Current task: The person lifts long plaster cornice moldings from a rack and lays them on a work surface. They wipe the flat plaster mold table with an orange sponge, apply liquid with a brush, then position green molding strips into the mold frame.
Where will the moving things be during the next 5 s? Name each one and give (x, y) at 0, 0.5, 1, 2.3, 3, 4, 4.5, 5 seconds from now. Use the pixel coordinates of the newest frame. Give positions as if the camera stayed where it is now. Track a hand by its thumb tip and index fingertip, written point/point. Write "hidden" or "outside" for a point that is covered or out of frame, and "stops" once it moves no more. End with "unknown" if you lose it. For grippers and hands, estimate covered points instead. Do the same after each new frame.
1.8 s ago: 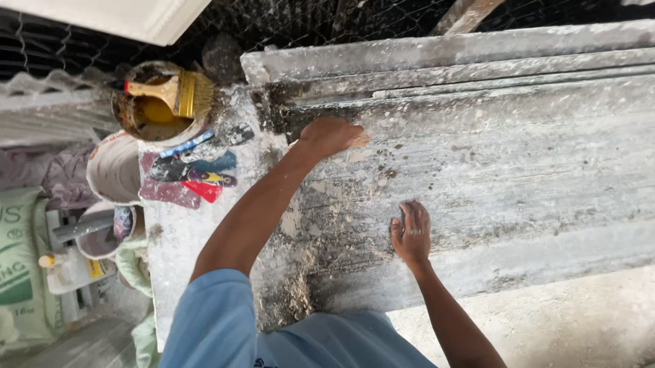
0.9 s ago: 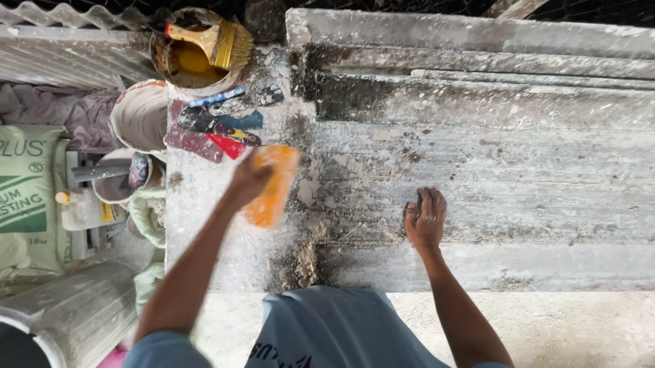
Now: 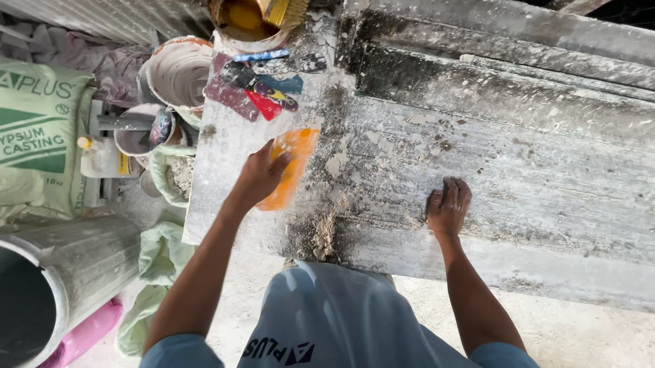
orange plastic scraper: (288, 169) (248, 241) (237, 228) (240, 197) (280, 185) (255, 180) (310, 174) (290, 197)
left hand: (286, 158)/(281, 145) (252, 264)/(267, 262) (242, 250)/(257, 243) (240, 217)/(256, 214) (275, 204)/(284, 200) (255, 201)/(266, 203) (295, 183)/(313, 174) (285, 147)/(268, 121)
right hand: (439, 189)/(447, 177) (443, 201)/(448, 190) (432, 250)/(443, 232) (433, 229)/(453, 217) (432, 229)/(454, 219) (431, 229)/(453, 220) (433, 233)/(450, 222) (437, 230)/(454, 218)

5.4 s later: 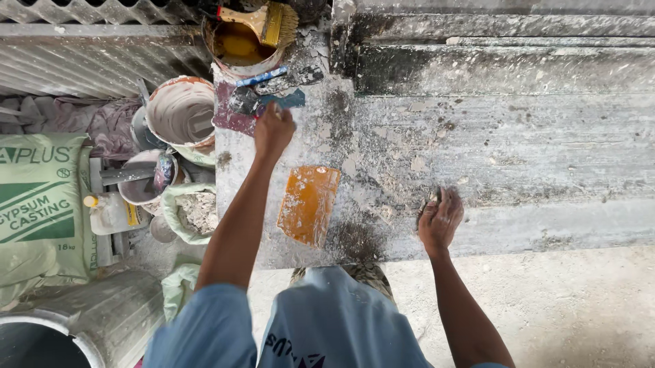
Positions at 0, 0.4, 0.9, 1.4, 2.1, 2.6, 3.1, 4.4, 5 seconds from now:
orange plastic scraper: (308, 204) (308, 204) (308, 204) (308, 204) (308, 204) (308, 204) (308, 204) (322, 163) (393, 141)
putty knife with black and yellow handle: (260, 107) (247, 190) (288, 157) (280, 162) (361, 162) (399, 155) (270, 100) stops
left hand: (285, 111)/(278, 103) (233, 209)/(244, 192) (275, 169)/(281, 161) (266, 174)/(281, 163) (340, 169)/(347, 165) (372, 154)/(378, 153) (306, 131)/(297, 112) (347, 150)/(344, 133) (403, 132)/(395, 124)
right hand: (431, 198)/(442, 184) (427, 199)/(439, 186) (427, 199)/(439, 187) (426, 199)/(438, 189) (433, 208)/(443, 191) (445, 210)/(454, 193) (448, 206)/(456, 190) (469, 209)/(487, 191) (466, 210)/(484, 194)

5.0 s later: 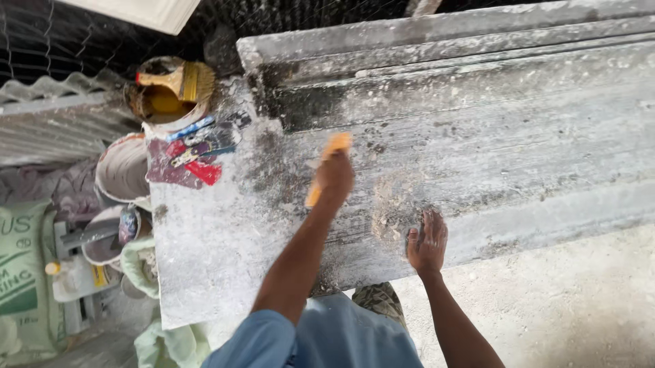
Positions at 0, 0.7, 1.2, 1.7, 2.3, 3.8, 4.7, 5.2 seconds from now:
orange plastic scraper: (330, 170) (414, 139) (460, 170) (330, 265) (444, 282) (501, 237) (494, 196) (557, 168)
left hand: (341, 159)/(334, 153) (390, 142)/(388, 131) (432, 160)/(419, 152) (313, 250)/(306, 238) (423, 259)/(419, 258) (451, 230)/(455, 226) (433, 190)/(422, 180) (519, 161)/(498, 145)
right hand: (410, 226)/(426, 208) (464, 193)/(467, 171) (475, 190)/(473, 168) (525, 223)/(511, 229) (572, 316)/(548, 308) (584, 198)/(570, 189) (588, 206)/(577, 193) (576, 188)/(580, 171)

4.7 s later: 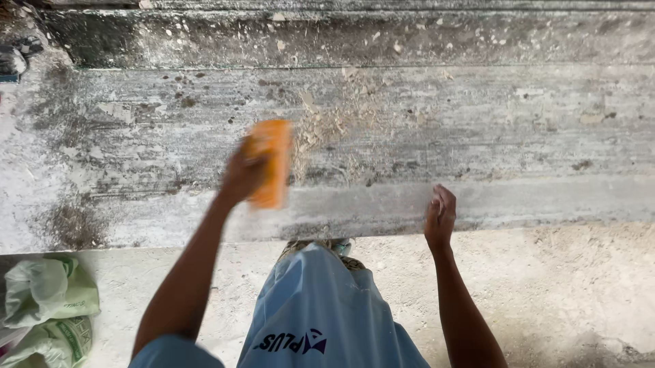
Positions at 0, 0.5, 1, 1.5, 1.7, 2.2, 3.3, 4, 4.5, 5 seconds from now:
orange plastic scraper: (268, 164) (380, 154) (311, 118) (230, 112) (331, 114) (307, 141) (457, 171) (430, 197) (459, 217) (617, 206)
left hand: (267, 157)/(262, 145) (377, 138)/(364, 119) (316, 100)/(302, 80) (263, 95)/(231, 95) (358, 92)/(343, 91) (306, 132)/(302, 130) (456, 164)/(446, 161) (439, 218)/(429, 211) (469, 222)/(474, 225) (621, 221)/(625, 216)
right hand: (434, 197)/(436, 183) (424, 175)/(438, 157) (422, 175)/(440, 157) (513, 203)/(535, 195) (514, 171)/(530, 156) (530, 149)/(538, 129) (508, 172)/(517, 151) (547, 245)/(519, 241) (580, 272)/(549, 259) (653, 258)/(615, 245)

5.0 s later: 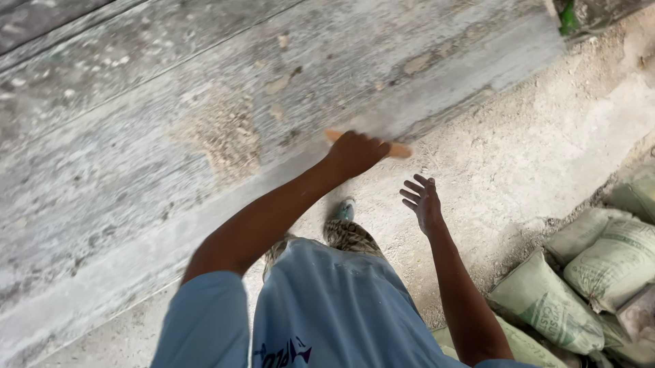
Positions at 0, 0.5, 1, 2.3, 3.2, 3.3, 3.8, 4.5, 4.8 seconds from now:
orange plastic scraper: (368, 144) (418, 136) (454, 116) (496, 91) (372, 132) (332, 148) (376, 101) (415, 66) (499, 13)
left hand: (378, 157)/(381, 150) (421, 148)/(421, 145) (463, 126)/(460, 127) (501, 100)/(505, 96) (371, 150)/(390, 130) (338, 162)/(356, 145) (377, 115)/(387, 108) (426, 73)/(435, 67) (506, 26)/(500, 27)
right hand: (432, 174)/(413, 171) (455, 174)/(431, 172) (471, 178)/(451, 175) (548, 103)/(524, 105) (528, 41)/(537, 26) (525, 33)/(530, 24) (532, 29)/(526, 30) (540, 27)/(531, 28) (540, 29)/(533, 30)

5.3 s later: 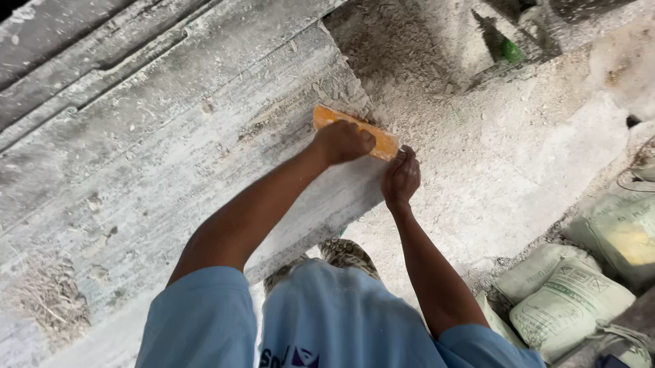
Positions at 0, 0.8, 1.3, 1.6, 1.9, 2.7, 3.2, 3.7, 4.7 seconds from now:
orange plastic scraper: (356, 133) (343, 133) (349, 136) (364, 116) (361, 94) (161, 272) (141, 263) outside (190, 160)
left hand: (366, 143)/(361, 142) (347, 149)/(355, 137) (357, 142)/(360, 136) (370, 132)/(369, 130) (381, 103)/(380, 98) (142, 270)/(130, 264) (116, 250)/(110, 238) outside (181, 163)/(183, 153)
right hand: (402, 147)/(405, 139) (400, 148)/(401, 141) (401, 147)/(402, 141) (401, 147)/(400, 141) (401, 144)/(400, 140) (316, 159)/(314, 141) (181, 233)/(169, 214) (188, 225)/(194, 196) (236, 194)/(258, 160)

